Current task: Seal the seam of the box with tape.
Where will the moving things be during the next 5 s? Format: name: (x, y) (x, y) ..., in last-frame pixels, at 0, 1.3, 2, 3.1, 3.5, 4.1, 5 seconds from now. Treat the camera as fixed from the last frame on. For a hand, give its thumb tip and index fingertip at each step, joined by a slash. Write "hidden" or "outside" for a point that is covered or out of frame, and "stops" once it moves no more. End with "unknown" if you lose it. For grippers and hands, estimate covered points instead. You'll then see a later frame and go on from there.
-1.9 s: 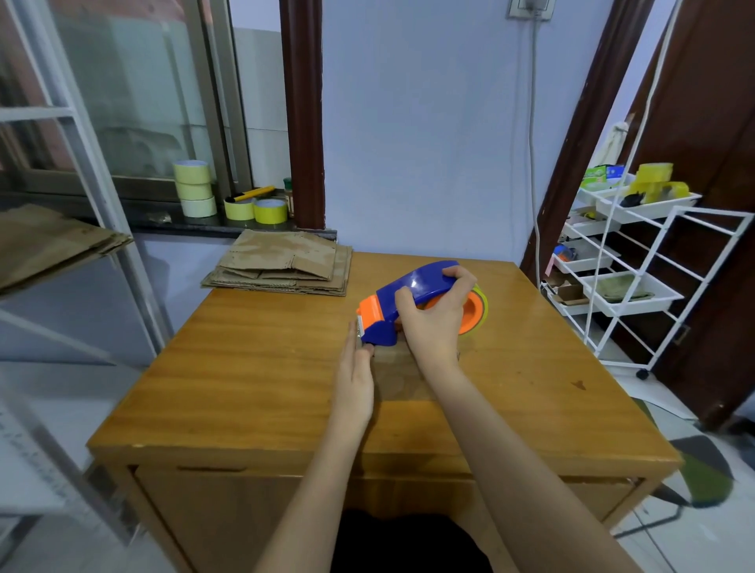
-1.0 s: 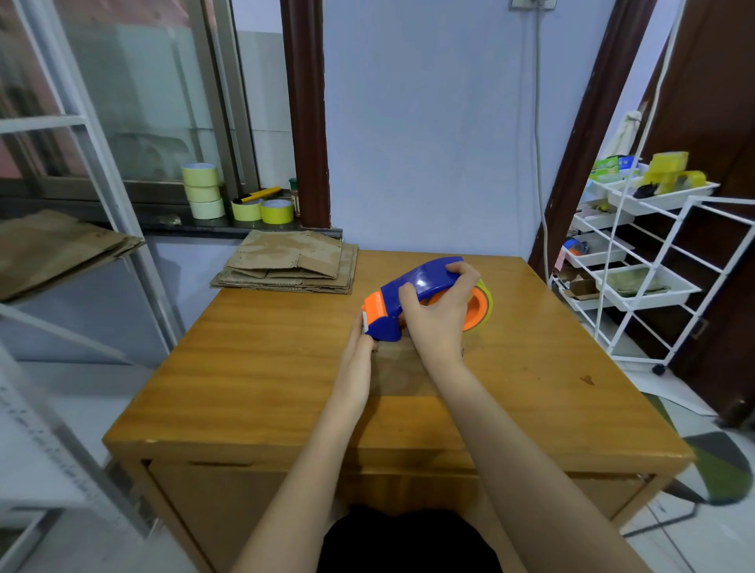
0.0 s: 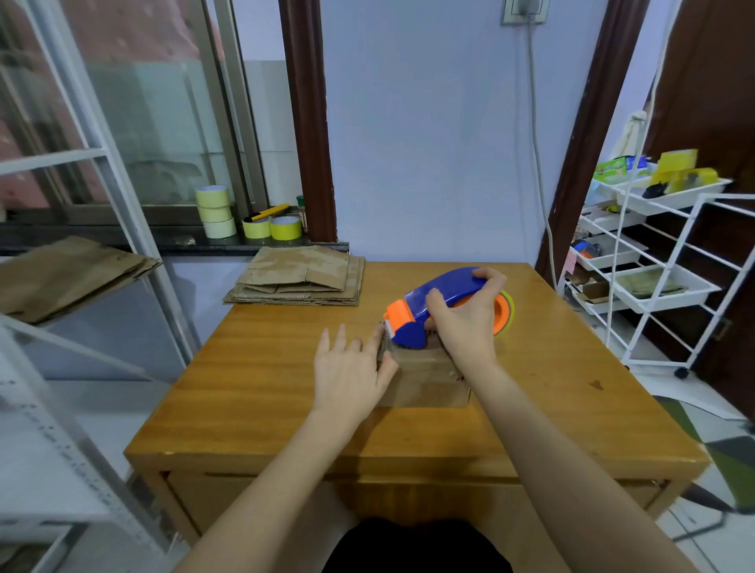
blue and orange tape dispenser with yellow roll: (446, 302) (473, 308) (486, 305) (489, 305) (484, 314) (524, 324) (481, 287)
small cardboard box: (422, 371) (432, 372) (444, 376) (448, 376) (440, 373) (425, 371) (416, 371)
left hand: (386, 348)/(378, 319) (392, 353)/(387, 351) (411, 343)/(420, 321) (448, 352)/(426, 300) (452, 360)/(416, 305) (445, 366)/(412, 313) (465, 375)/(437, 317)
right hand: (434, 293)/(468, 272) (468, 288)/(504, 279) (461, 295)/(491, 268) (465, 296)/(493, 271) (471, 303)/(504, 283) (516, 309)/(552, 294) (440, 302)/(447, 253)

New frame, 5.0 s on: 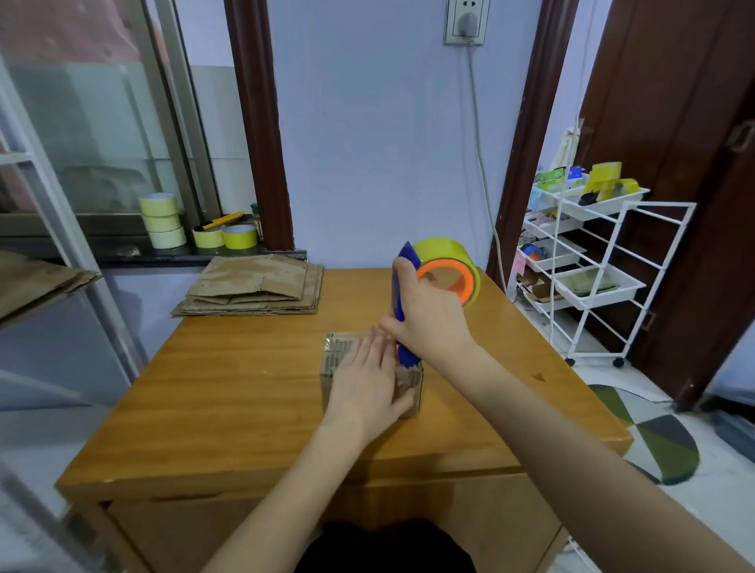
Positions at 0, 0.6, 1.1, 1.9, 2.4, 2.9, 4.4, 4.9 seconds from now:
blue and orange tape dispenser with yellow roll: (429, 291) (453, 302) (464, 333) (491, 332) (465, 322) (460, 340) (467, 332) (468, 352)
left hand: (418, 375)/(390, 321) (414, 374)/(382, 318) (430, 368)/(396, 314) (431, 367)/(399, 313) (429, 377)/(398, 314) stops
right hand: (392, 306)/(396, 259) (415, 304)/(438, 270) (464, 320)/(492, 312) (481, 321)/(514, 307) (436, 315)/(460, 293) (425, 329)/(446, 308) (470, 360)/(478, 312) (497, 381)/(481, 345)

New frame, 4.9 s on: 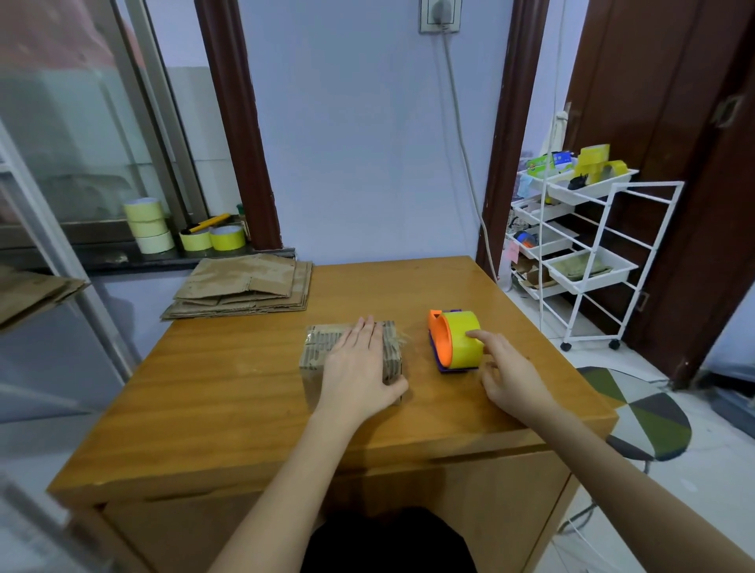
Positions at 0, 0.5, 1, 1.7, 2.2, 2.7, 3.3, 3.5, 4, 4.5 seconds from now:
small cardboard box: (349, 364) (346, 364) (347, 362) (352, 360) (350, 361) (350, 359) (350, 358) (352, 358) (355, 356) (362, 349)
left hand: (410, 365)/(380, 308) (389, 384)/(379, 327) (339, 384)/(363, 332) (350, 368)/(357, 357) (347, 374)/(354, 361) (335, 394)/(348, 383) (351, 380)/(347, 353) (354, 369)/(346, 354) (359, 371)/(354, 335) (366, 361)/(366, 322)
right hand: (483, 366)/(466, 332) (433, 333)/(412, 324) (387, 377)/(370, 354) (371, 361)/(376, 357) (374, 363)/(375, 361) (383, 365)/(390, 365) (365, 380)/(374, 351) (367, 371)/(375, 350) (470, 352)/(478, 315) (459, 377)/(467, 354)

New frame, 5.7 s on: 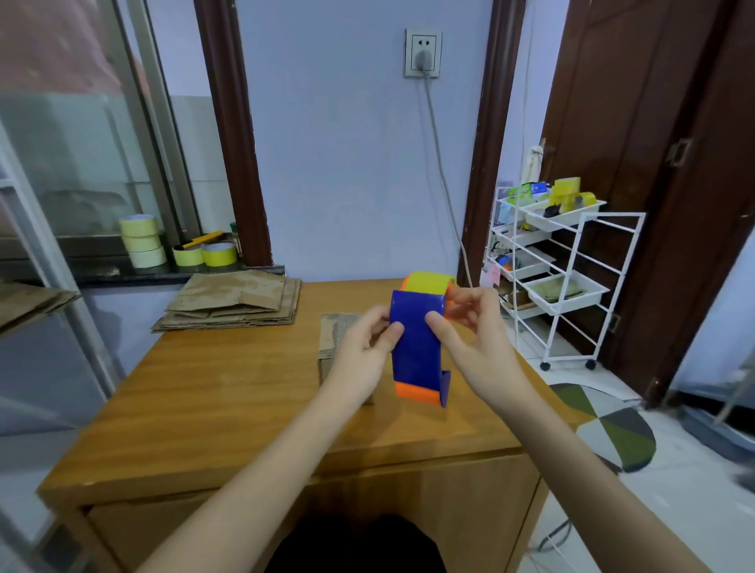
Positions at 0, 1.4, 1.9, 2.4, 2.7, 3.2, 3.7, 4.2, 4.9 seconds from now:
blue and orange tape dispenser with yellow roll: (420, 336) (392, 331) (392, 337) (391, 339) (403, 332) (418, 331) (435, 337) (454, 336) (449, 328)
left hand: (400, 321)/(411, 316) (323, 351)/(335, 354) (334, 354)/(349, 359) (340, 349)/(346, 355) (340, 344)/(346, 351) (313, 342)/(322, 364) (310, 335)/(318, 357) (312, 326)/(310, 356) (305, 329)/(301, 357)
right hand: (429, 318)/(441, 300) (379, 333)/(426, 296) (378, 342)/(427, 305) (381, 338)/(433, 313) (391, 330)/(444, 305) (413, 318)/(459, 299) (434, 324)/(477, 308) (446, 337)/(493, 313) (446, 319)/(486, 304)

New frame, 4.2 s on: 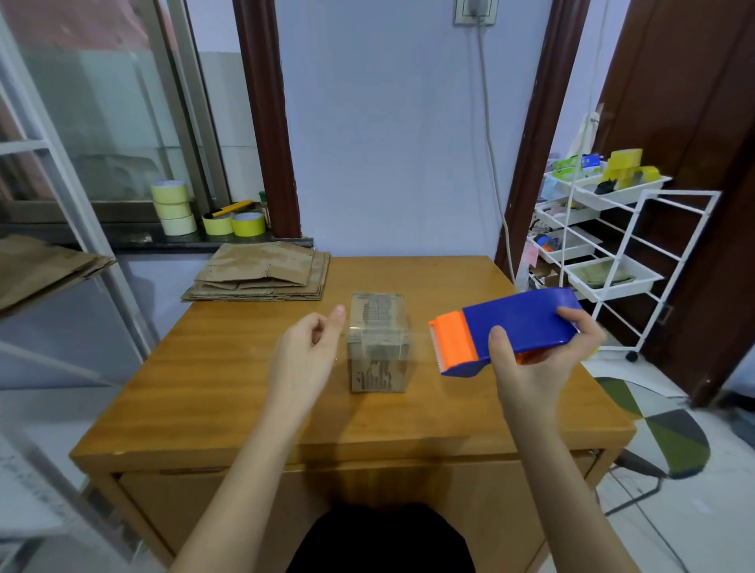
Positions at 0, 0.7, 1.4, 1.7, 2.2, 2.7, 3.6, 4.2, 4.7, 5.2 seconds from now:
blue and orange tape dispenser with yellow roll: (507, 331) (497, 319) (481, 316) (480, 319) (472, 324) (469, 323) (465, 324) (463, 335) (495, 327) (462, 325)
left hand: (343, 308)/(340, 341) (335, 310)/(330, 339) (335, 313)/(327, 341) (338, 315)/(331, 344) (341, 324)/(346, 348) (339, 349)/(333, 322) (372, 385)/(384, 337) (366, 384)/(384, 340) (371, 363)/(387, 335) (390, 358)/(392, 332)
right hand: (498, 331)/(558, 307) (495, 309)/(543, 293) (451, 321)/(493, 290) (449, 322)/(489, 293) (451, 321)/(485, 301) (447, 319)/(480, 298) (444, 316)/(477, 296) (453, 322)/(486, 310) (479, 318)/(511, 300) (427, 325)/(453, 299)

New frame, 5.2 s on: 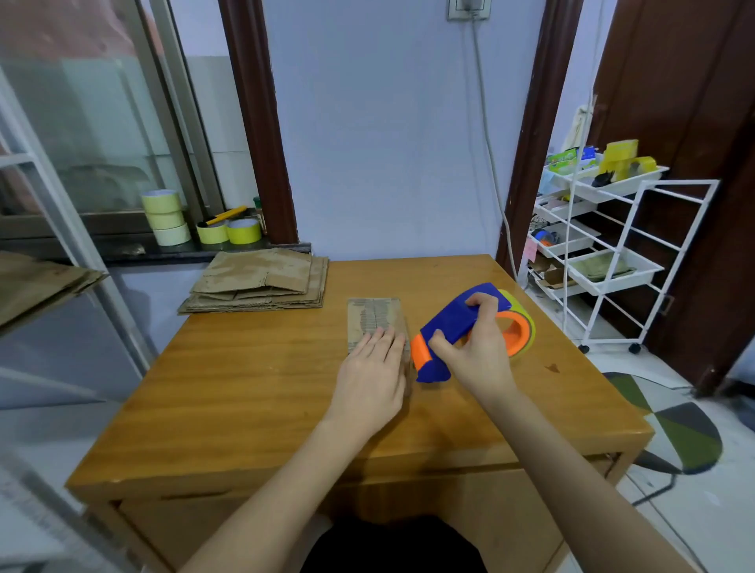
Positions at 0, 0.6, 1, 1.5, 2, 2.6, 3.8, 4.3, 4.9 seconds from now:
blue and orange tape dispenser with yellow roll: (471, 331) (466, 324) (463, 317) (486, 321) (475, 306) (470, 334) (481, 359) stops
small cardboard box: (377, 345) (375, 343) (374, 343) (373, 341) (373, 341) (374, 343) (377, 361) stops
left hand: (397, 368)/(397, 340) (385, 382)/(397, 339) (385, 374)/(395, 338) (395, 372)/(394, 342) (401, 372)/(395, 339) (404, 356)/(401, 314) (399, 381)/(400, 326) (371, 380)/(372, 342) (371, 378)/(372, 341)
right hand: (434, 332)/(461, 304) (427, 318)/(451, 293) (421, 312)/(444, 288) (452, 313)/(472, 295) (448, 322)/(462, 263) (468, 367)/(468, 317) (446, 382)/(441, 355) (416, 380)/(418, 376) (410, 381)/(416, 376)

